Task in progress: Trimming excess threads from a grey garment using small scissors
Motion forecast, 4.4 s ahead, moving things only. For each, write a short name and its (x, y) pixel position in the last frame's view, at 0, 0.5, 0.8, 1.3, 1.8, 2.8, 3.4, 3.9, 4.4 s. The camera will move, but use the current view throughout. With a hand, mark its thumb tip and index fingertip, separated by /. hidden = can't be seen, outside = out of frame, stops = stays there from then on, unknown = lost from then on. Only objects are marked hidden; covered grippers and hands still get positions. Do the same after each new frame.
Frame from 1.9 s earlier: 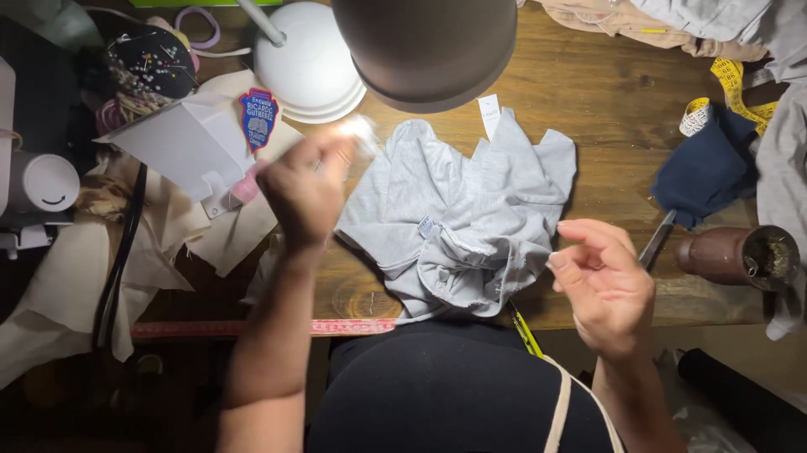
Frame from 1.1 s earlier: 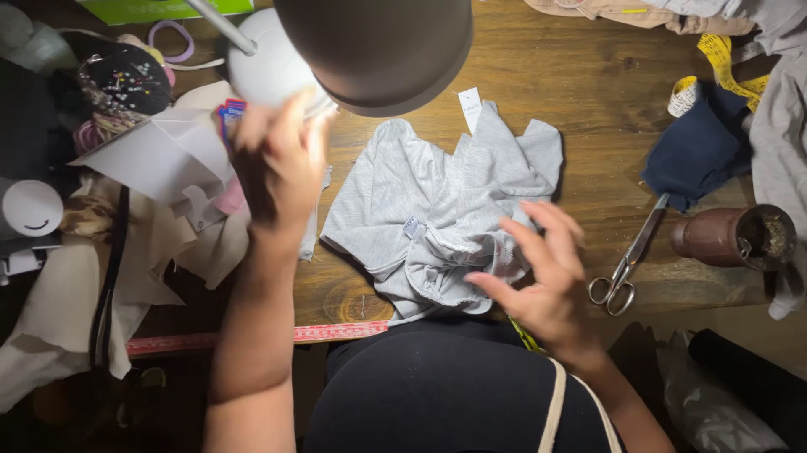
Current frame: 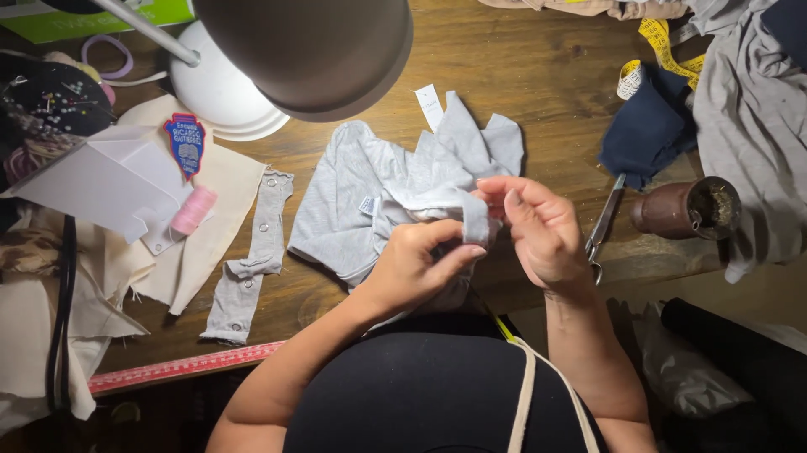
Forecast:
yellow thread snips: (499, 325) (499, 325) (499, 325) (499, 325) (507, 304) (524, 261) (534, 271) (533, 251) (548, 245)
left hand: (478, 251)/(475, 245) (404, 245)/(409, 260) (451, 269)/(442, 257) (462, 226)/(435, 239) (473, 242)/(470, 199) (503, 245)/(505, 198) (503, 248)/(497, 209) (492, 270)/(493, 195) (501, 236)/(486, 169)
right hand: (507, 188)/(480, 179) (500, 225)/(488, 223) (485, 243)/(478, 238) (501, 235)/(487, 240) (484, 314)/(486, 307) (527, 268)/(507, 280) (521, 264)/(518, 269) (497, 256)/(501, 254) (515, 237)/(510, 248)

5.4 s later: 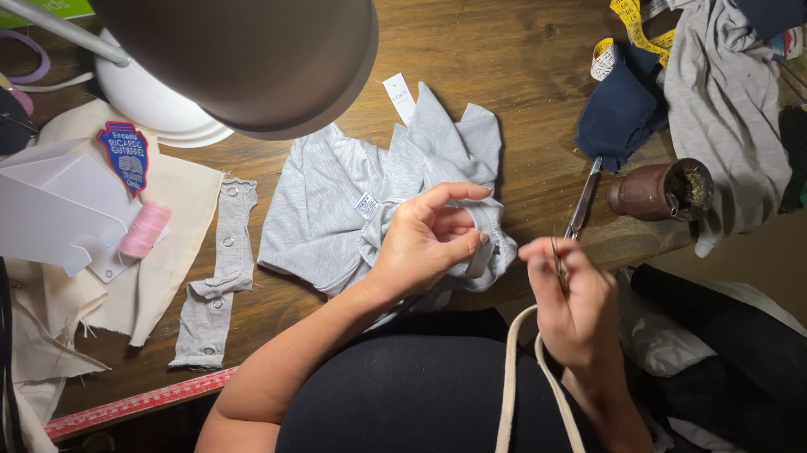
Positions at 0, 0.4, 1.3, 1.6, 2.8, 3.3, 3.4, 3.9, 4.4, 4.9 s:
yellow thread snips: (559, 267) (511, 259) (516, 251) (514, 257) (516, 254) (516, 255) (516, 255) (517, 254) (539, 258) (552, 267)
left hand: (484, 237)/(485, 192) (488, 237)/(492, 191) (495, 238)/(495, 191) (494, 238)/(494, 192) (496, 244)/(498, 198) (494, 244)/(496, 196) (495, 245)/(496, 197) (494, 246)/(493, 197) (491, 247)/(488, 198) (493, 246)/(505, 219)
right hand: (540, 258)/(525, 255) (511, 269)/(508, 275) (517, 256)/(510, 272) (517, 268)/(510, 284) (517, 257)/(511, 279) (519, 259)/(513, 281) (518, 258)/(512, 280) (520, 260)/(511, 279) (510, 239)/(513, 244) (527, 263)/(534, 246)

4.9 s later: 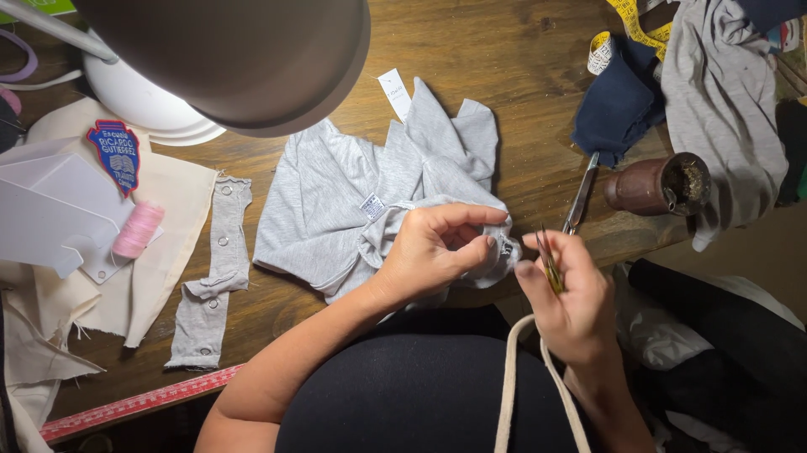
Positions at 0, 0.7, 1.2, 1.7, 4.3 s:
grey garment: (381, 194) (382, 194) (382, 194) (382, 193) (525, 235)
yellow thread snips: (550, 264) (518, 256) (519, 251) (553, 262) (596, 362)
brown mate cup with metal straw: (658, 186) (658, 186) (658, 186) (658, 186) (739, 240)
left hand: (490, 243)/(503, 217) (498, 242)/(505, 212) (497, 245)/(501, 198) (502, 248)/(501, 197) (506, 366)/(519, 389)
right hand: (525, 260)/(532, 243) (516, 268)/(514, 271) (519, 256)/(516, 273) (516, 252)/(530, 239) (689, 249)/(758, 221)

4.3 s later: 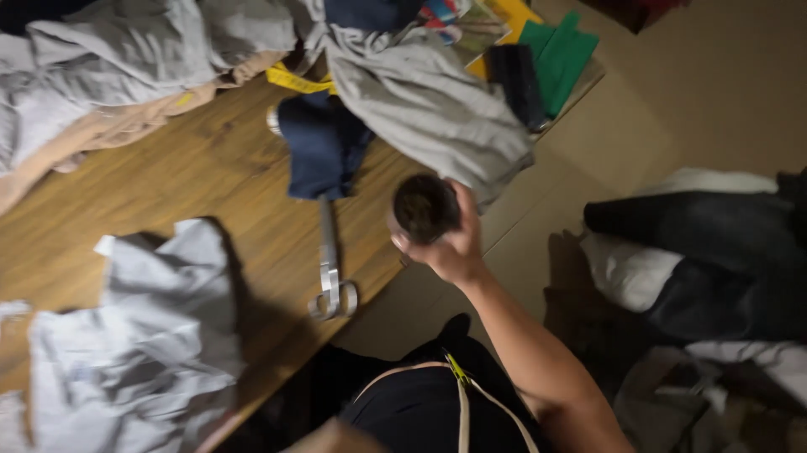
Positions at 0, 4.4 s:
brown mate cup with metal straw: (424, 210) outside
right hand: (401, 238)/(440, 182) outside

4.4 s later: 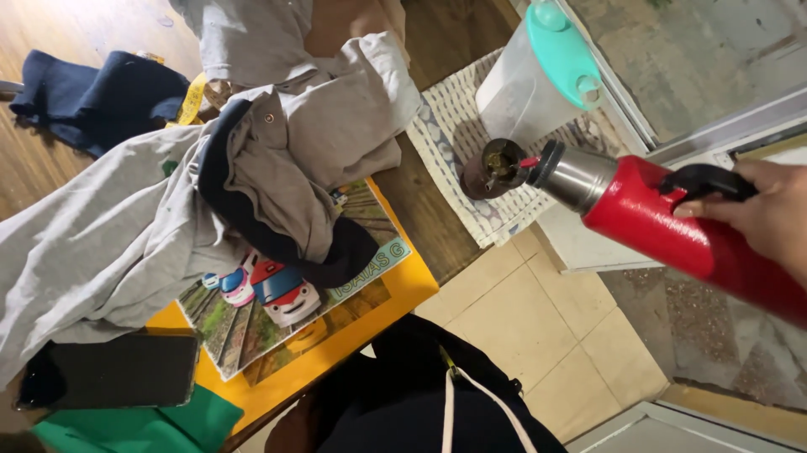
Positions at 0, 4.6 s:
brown mate cup with metal straw: (494, 169) (119, 393)
right hand: (680, 207)/(709, 200) outside/(59, 380)

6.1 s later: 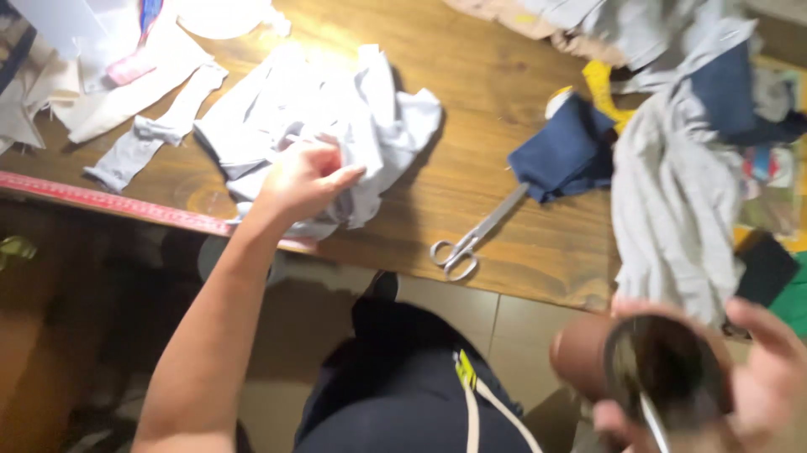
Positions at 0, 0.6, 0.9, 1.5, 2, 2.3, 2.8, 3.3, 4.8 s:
grey garment: (315, 128) (318, 144) (322, 159) (347, 184) (362, 192) (354, 184) (355, 186) (351, 180) (346, 183)
yellow thread snips: (465, 370) (465, 370) (373, 377) (365, 341) (436, 274) (431, 262) (438, 258) (434, 253) (431, 247)
left hand: (355, 176)/(337, 184) (373, 176)/(375, 165) (367, 122)/(353, 120) (372, 107)/(348, 106) (375, 118)/(378, 117) (368, 110)/(373, 109) (371, 114)/(374, 117) (371, 116)/(370, 116) (373, 128)/(372, 128)

